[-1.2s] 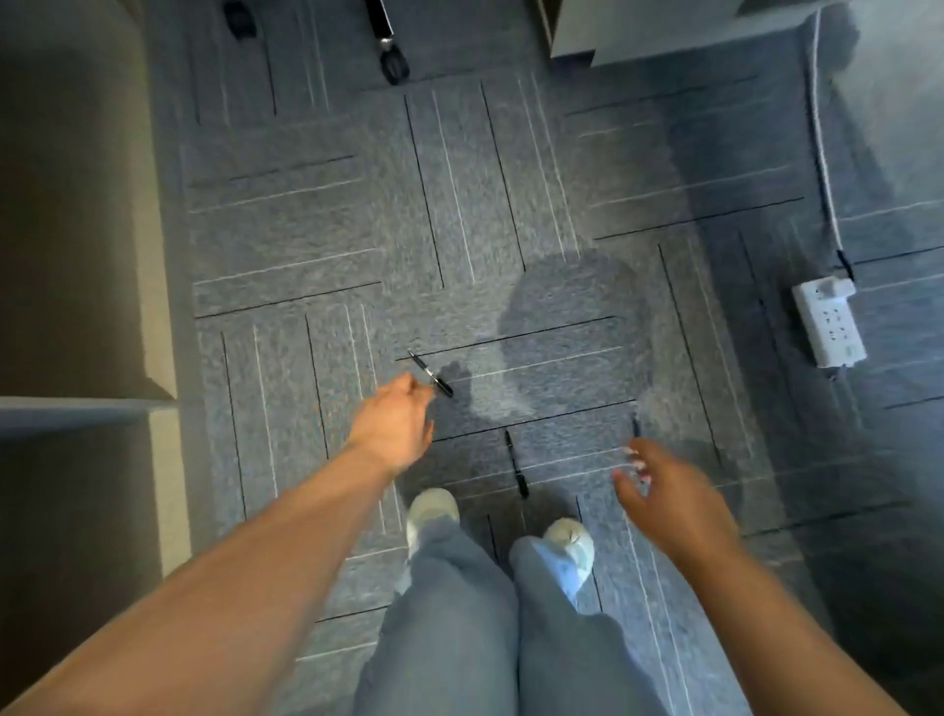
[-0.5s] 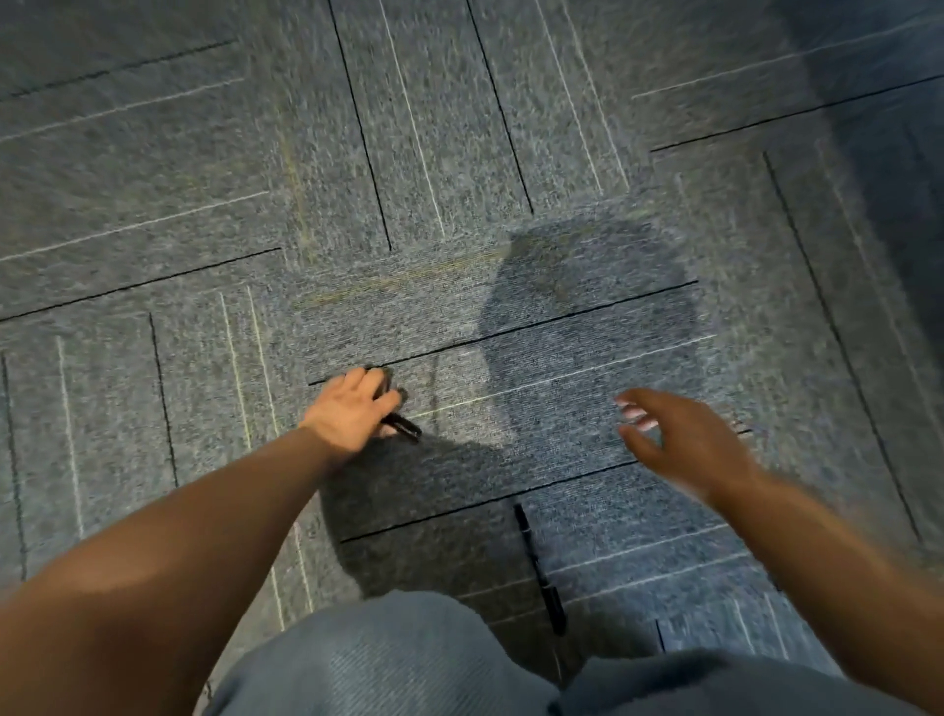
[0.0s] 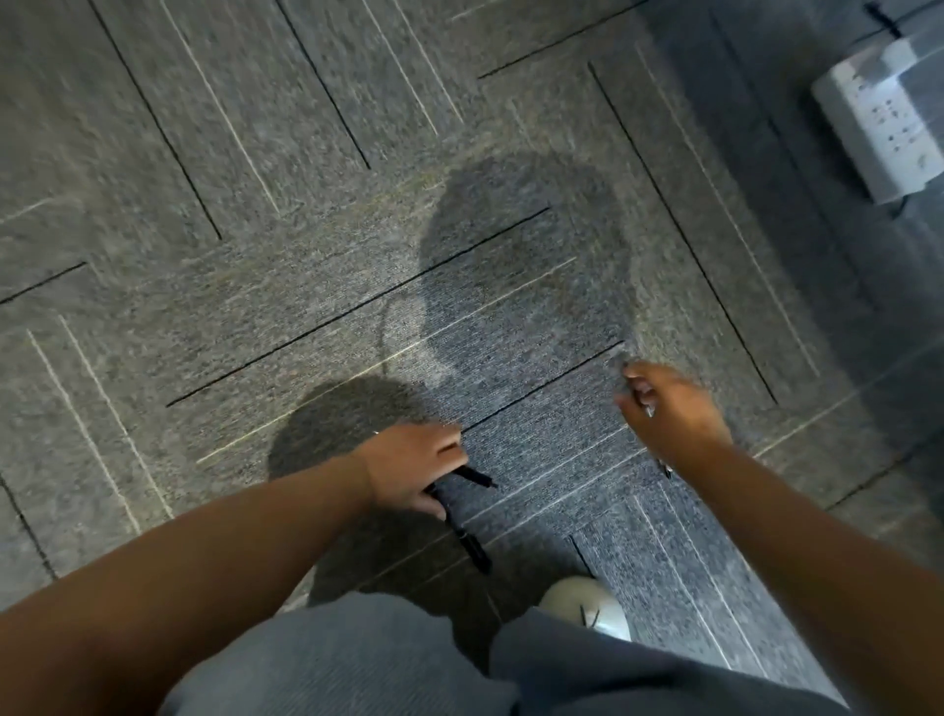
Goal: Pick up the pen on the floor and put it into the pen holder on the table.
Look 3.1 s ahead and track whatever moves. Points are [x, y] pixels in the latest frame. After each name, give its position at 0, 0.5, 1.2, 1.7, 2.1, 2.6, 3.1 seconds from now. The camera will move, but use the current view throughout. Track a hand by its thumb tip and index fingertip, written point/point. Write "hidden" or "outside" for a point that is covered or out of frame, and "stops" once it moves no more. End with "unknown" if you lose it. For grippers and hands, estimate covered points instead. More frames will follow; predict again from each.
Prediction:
black pen: [440, 464] [480, 412] [424, 325] hidden hidden hidden hidden
black pen: [456, 527] [505, 427] [441, 326] hidden hidden hidden hidden
clear pen with gray grip: [647, 418] [649, 422] [599, 380] hidden hidden hidden hidden
left hand: [445, 517]/[451, 460] [496, 421]/[486, 403] [436, 344]/[423, 319] unknown
right hand: [616, 396]/[619, 369] [649, 425]/[661, 402] [587, 382]/[591, 390] unknown

